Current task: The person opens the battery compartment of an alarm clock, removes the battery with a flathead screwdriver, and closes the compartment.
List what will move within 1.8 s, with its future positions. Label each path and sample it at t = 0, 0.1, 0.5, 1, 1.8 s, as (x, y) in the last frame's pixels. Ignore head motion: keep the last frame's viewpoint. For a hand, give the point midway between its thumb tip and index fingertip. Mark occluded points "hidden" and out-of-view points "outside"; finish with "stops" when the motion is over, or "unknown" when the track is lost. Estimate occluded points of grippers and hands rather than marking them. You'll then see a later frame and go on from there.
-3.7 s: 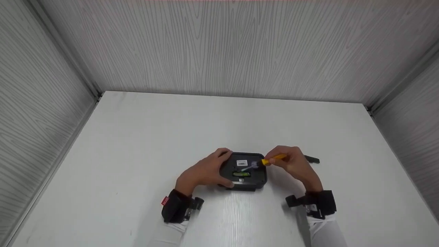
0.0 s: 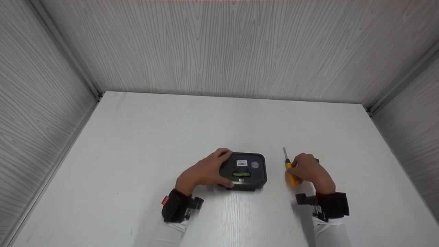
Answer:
right hand: (287, 167) (287, 167) (287, 164) (277, 151) (278, 142)

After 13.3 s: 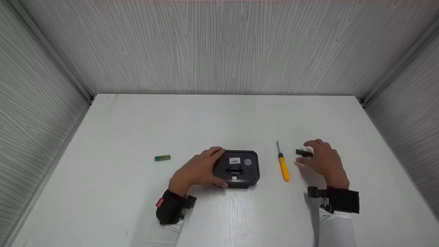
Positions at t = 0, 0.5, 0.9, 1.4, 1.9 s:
black battery cover: (304, 153) (304, 153) (304, 153) (304, 149) (290, 143)
right hand: (298, 150) (302, 154) (303, 153) (302, 149) (289, 143)

